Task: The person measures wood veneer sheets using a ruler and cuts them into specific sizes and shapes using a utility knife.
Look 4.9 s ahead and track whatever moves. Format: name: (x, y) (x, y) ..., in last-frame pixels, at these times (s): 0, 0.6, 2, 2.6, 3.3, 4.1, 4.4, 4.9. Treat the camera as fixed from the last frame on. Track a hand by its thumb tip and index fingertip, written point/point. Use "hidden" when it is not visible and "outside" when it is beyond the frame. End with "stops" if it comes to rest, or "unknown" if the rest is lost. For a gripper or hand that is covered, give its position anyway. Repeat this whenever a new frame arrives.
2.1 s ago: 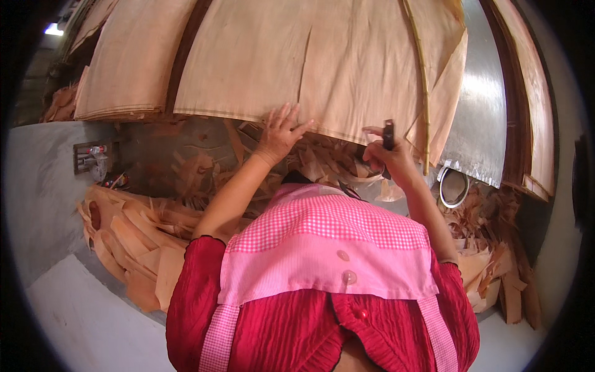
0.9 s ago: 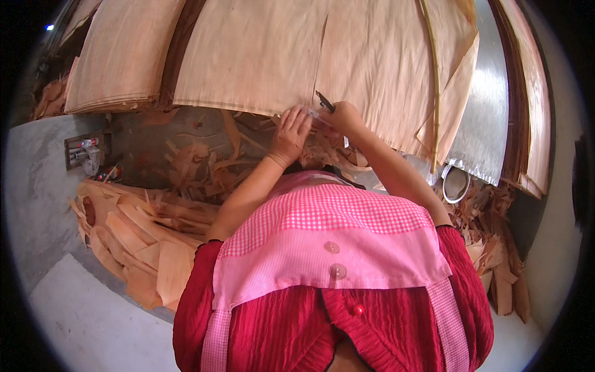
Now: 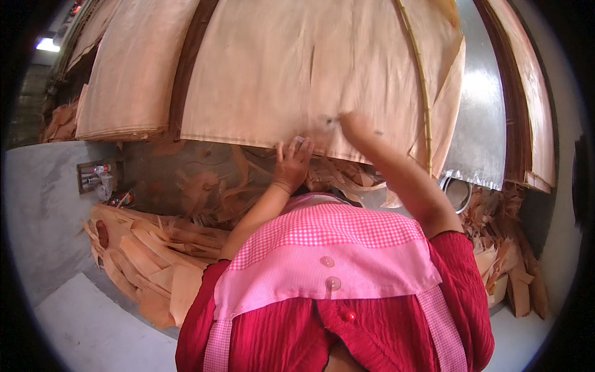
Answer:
black utility knife: (348, 124) (338, 116) (462, 206) (491, 187) (413, 174) (153, 140) (153, 91) (194, 18)
white tape strips: hidden hidden (488, 180) (500, 185) (428, 147) (144, 118) (156, 73) (196, 3)
short white tape strip: (315, 119) (318, 103) hidden hidden (306, 88) stops
left hand: (308, 161)/(311, 147) (311, 113)/(312, 95) (427, 214)/(429, 211) (443, 209)/(448, 187) (401, 167)/(405, 166) (138, 141)/(144, 141) (133, 94)/(139, 95) (179, 12)/(196, 8)
right hand: (337, 125)/(341, 123) (321, 112)/(322, 115) (463, 203)/(468, 200) (483, 184)/(491, 182) (398, 174)/(418, 152) (146, 149)/(146, 126) (145, 99)/(154, 79) (179, 17)/(202, 15)

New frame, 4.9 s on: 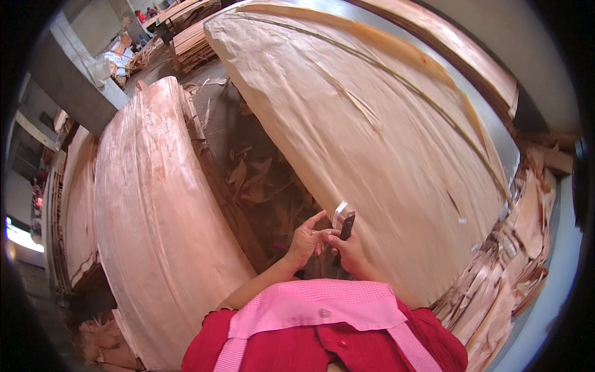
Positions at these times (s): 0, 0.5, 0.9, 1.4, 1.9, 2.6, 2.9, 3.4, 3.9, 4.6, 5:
black utility knife: (346, 230) (261, 124) (212, 73) (230, 40) (231, 32) (230, 26) (234, 23) (232, 19) (236, 19) (243, 25) (248, 23)
folded wood veneer sheet: (423, 63) (423, 63) (423, 63) (423, 63) (423, 63) outside outside stops
white tape strips: (339, 212) (255, 108) (207, 70) (228, 31) (230, 28) (229, 26) (232, 22) (233, 15) (234, 18) (240, 23) (241, 23)
left hand: (328, 232)/(325, 216) (240, 138)/(246, 137) (201, 90)/(202, 93) (197, 54)/(199, 56) (218, 22)/(219, 21) (237, 13)/(240, 10) (234, 21)/(239, 17) (234, 20)/(237, 17) (233, 20)/(235, 19) (240, 22)/(243, 20) (240, 23)/(244, 21)
right hand: (330, 238)/(338, 219) (248, 127)/(257, 117) (202, 75)/(207, 74) (226, 37)/(232, 37) (231, 30)/(231, 32) (230, 26)/(230, 27) (232, 23)/(233, 25) (232, 17)/(233, 18) (233, 20)/(234, 21) (242, 24)/(244, 25) (245, 24)/(246, 25)

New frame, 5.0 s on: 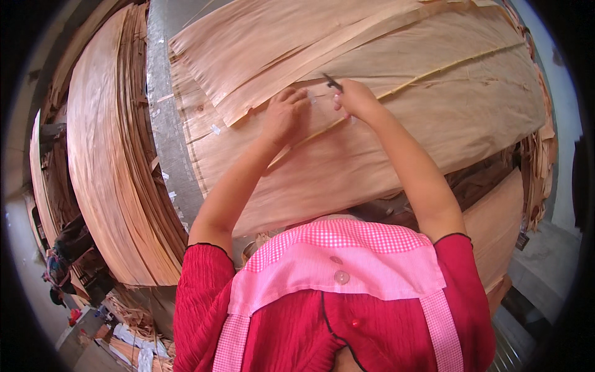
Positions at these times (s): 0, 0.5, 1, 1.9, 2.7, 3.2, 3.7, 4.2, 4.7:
black utility knife: (337, 86) (340, 94) (305, 67) (303, 70) (347, 134) (351, 96) (364, 86) (357, 81) (439, 113)
folded wood veneer sheet: (311, 37) (307, 22) (309, 33) (313, 29) (308, 26) stops
white tape strips: (340, 104) (317, 98) (316, 106) (315, 107) (327, 121) (334, 75) (353, 88) (394, 95) (429, 104)
left hand: (300, 108)/(306, 93) (252, 81)/(259, 66) (285, 95)/(285, 84) (282, 86)/(286, 77) (327, 116)/(328, 116) (322, 88)/(328, 79) (324, 88)/(331, 77) (354, 106)/(358, 92) (351, 110)/(355, 94)
right hand: (338, 96)/(339, 93) (322, 94)/(323, 94) (301, 81)/(305, 80) (293, 81)/(300, 87) (332, 128)/(328, 125) (340, 82)/(337, 84) (355, 91)/(355, 93) (364, 89)/(365, 91) (433, 110)/(428, 106)

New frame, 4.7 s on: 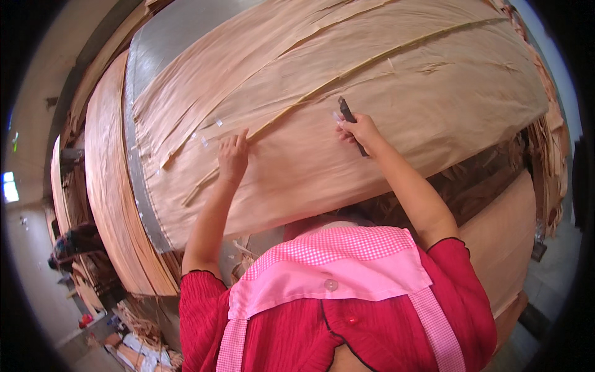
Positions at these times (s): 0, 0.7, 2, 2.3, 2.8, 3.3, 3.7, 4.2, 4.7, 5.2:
black utility knife: (352, 125) (338, 119) (407, 105) (409, 105) (382, 75) (386, 82) (384, 74) (370, 75) (383, 74) (393, 84)
long bamboo stick: (321, 88) (322, 44) stops
white tape strips: (337, 118) (320, 115) (392, 98) (394, 106) (372, 81) (375, 81) (377, 83) (366, 80) (378, 77) (379, 86)
left hand: (246, 144)/(246, 130) (300, 126)/(290, 107) (358, 113)/(357, 91) (373, 107)/(364, 84) (365, 102)/(354, 85) (368, 101)/(361, 84) (352, 101)/(348, 90) (348, 94)/(345, 88) (349, 96)/(348, 88) (367, 100)/(364, 84)
right hand: (340, 123)/(338, 120) (326, 117)/(326, 119) (397, 94)/(396, 95) (399, 96)/(399, 97) (372, 80)/(374, 81) (374, 81)/(375, 81) (377, 82)/(379, 78) (370, 78)/(369, 71) (379, 77)/(380, 70) (381, 86)/(380, 84)

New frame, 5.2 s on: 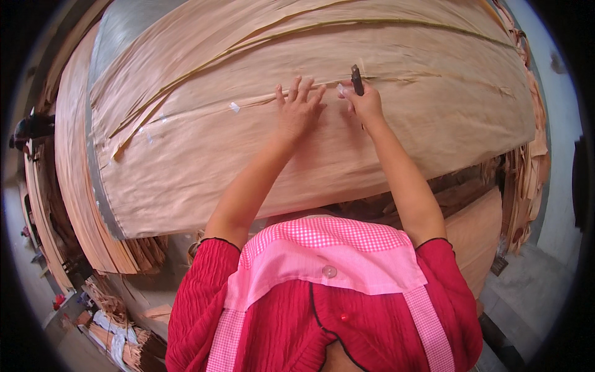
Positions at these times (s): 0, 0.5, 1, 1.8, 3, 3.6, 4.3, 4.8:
black utility knife: (359, 88) (329, 94) (301, 94) (296, 94) (323, 83) (388, 79) (359, 126) (313, 98)
white tape strips: (341, 89) hidden hidden hidden hidden hidden (344, 124) (289, 100)
left hand: (322, 104)/(322, 86) (254, 99)/(239, 84) (264, 102)/(255, 80) (263, 103)/(256, 81) (280, 101)/(275, 81) (279, 103)/(273, 82) (290, 118)/(287, 102) (267, 101)/(268, 98)
right hand: (343, 90)/(343, 86) (324, 101)/(327, 94) (296, 96)/(290, 91) (290, 98)/(286, 94) (321, 84)/(308, 83) (390, 82)/(384, 73) (342, 122)/(341, 121) (296, 98)/(296, 95)

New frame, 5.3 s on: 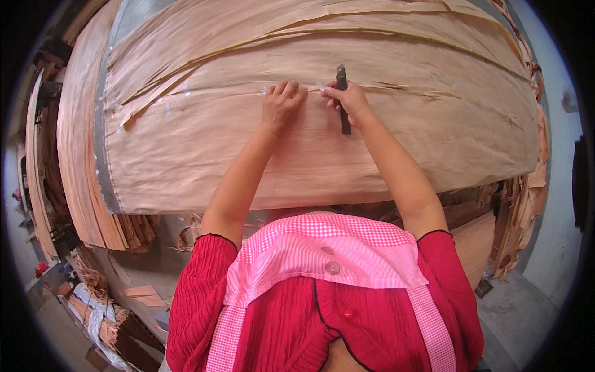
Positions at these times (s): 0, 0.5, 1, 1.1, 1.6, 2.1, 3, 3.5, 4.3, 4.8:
black utility knife: (343, 99) (317, 77) (312, 76) (311, 76) (322, 92) (444, 152) (474, 151) (489, 137) (503, 136) (502, 138)
white tape strips: (324, 90) (307, 86) (306, 83) (305, 84) (305, 87) (305, 89) hidden hidden hidden hidden
left hand: (300, 98)/(304, 91) (299, 97)/(302, 87) (300, 96)/(300, 91) (299, 96)/(301, 90) (297, 99)/(297, 90) (342, 112)/(348, 89) (450, 130)/(453, 110) (466, 112)/(466, 95) (463, 105)/(463, 93) (461, 109)/(460, 94)
right hand: (326, 88)/(327, 87) (310, 87)/(314, 88) (309, 86)/(311, 88) (309, 85)/(312, 86) (318, 85)/(318, 84) (438, 140)/(440, 127) (468, 142)/(472, 129) (485, 132)/(484, 120) (497, 131)/(496, 125) (496, 131)/(496, 124)

